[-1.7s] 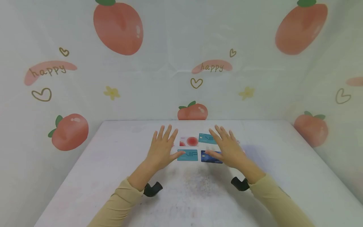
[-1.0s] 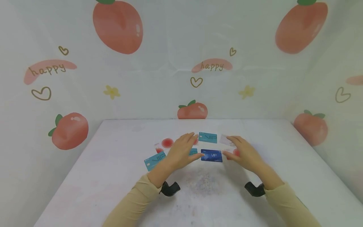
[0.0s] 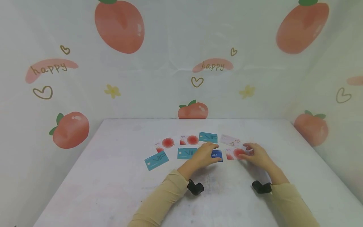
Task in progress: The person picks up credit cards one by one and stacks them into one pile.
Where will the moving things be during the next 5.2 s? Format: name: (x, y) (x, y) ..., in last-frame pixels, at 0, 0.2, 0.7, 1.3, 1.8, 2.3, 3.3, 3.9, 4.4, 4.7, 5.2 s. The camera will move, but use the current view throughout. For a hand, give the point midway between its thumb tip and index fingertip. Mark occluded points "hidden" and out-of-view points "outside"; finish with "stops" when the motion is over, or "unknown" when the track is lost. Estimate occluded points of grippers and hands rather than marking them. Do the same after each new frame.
white card with red circles: (236, 154) (236, 154) (236, 154) (235, 154) (236, 153) (236, 153) (225, 148) (217, 148) (210, 151) (206, 154) (201, 156)
left hand: (219, 154) (222, 153) (225, 155) (226, 155) (226, 156) (226, 155) (215, 148) (207, 149) (200, 152) (196, 155) (191, 158)
right hand: (241, 152) (241, 153) (242, 155) (242, 156) (243, 155) (242, 154) (233, 150) (224, 151) (218, 153) (213, 156) (209, 158)

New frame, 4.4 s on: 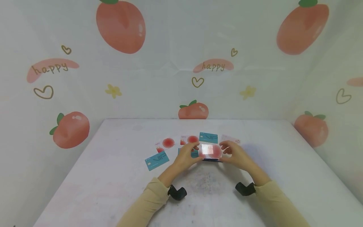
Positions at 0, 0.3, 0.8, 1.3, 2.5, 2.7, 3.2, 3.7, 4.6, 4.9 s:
white card with red circles: (210, 151) (206, 154) (202, 156) (198, 160) (196, 175) (196, 175) stops
left hand: (200, 152) (196, 155) (192, 158) (188, 162) (184, 176) (184, 177) stops
right hand: (218, 153) (214, 156) (210, 158) (206, 163) (203, 177) (203, 178) stops

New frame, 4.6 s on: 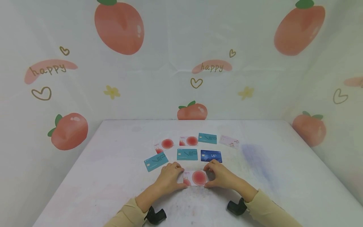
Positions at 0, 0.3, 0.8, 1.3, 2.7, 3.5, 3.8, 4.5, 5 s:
left hand: (184, 181) (184, 181) (184, 175) (189, 165) (201, 155) (202, 156) (202, 156) (201, 153) (199, 152)
right hand: (202, 181) (202, 180) (205, 173) (212, 163) (218, 159) (218, 159) (218, 158) (218, 155) (216, 153)

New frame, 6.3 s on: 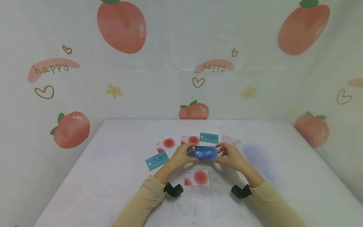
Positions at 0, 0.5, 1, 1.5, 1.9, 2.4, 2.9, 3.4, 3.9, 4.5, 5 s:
dark blue VIP card: (206, 153) (204, 154) (202, 156) (199, 158) (198, 160) (196, 164) (195, 166) (195, 169) (196, 172) (196, 175) (196, 176)
left hand: (196, 153) (193, 155) (191, 157) (189, 159) (188, 162) (186, 165) (184, 168) (184, 172) (185, 174) (185, 177) (185, 178)
right hand: (214, 155) (211, 156) (210, 158) (208, 160) (206, 162) (205, 165) (204, 168) (204, 171) (204, 174) (204, 177) (205, 178)

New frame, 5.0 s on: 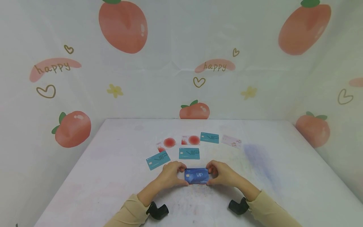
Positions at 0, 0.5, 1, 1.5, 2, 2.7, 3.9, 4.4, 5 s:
left hand: (186, 178) (186, 179) (186, 180) (186, 180) (186, 179) (186, 178) (197, 156) (205, 147) (218, 143)
right hand: (205, 178) (205, 179) (206, 180) (206, 179) (205, 180) (205, 178) (219, 160) (229, 152) (238, 146)

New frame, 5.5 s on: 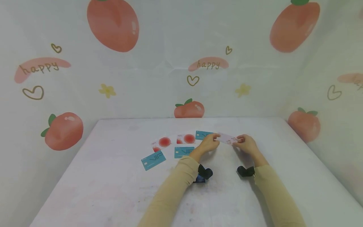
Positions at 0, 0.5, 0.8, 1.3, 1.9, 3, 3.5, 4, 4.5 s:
pale pink patterned card: (226, 139) (226, 138) (226, 138) (227, 140) (226, 139) (221, 138) (217, 140) (215, 141) (212, 142)
left hand: (219, 139) (218, 139) (218, 139) (218, 139) (218, 137) (211, 138) (207, 141) (204, 142) (201, 143)
right hand: (236, 142) (234, 142) (234, 142) (233, 142) (233, 141) (229, 139) (225, 141) (223, 142) (220, 142)

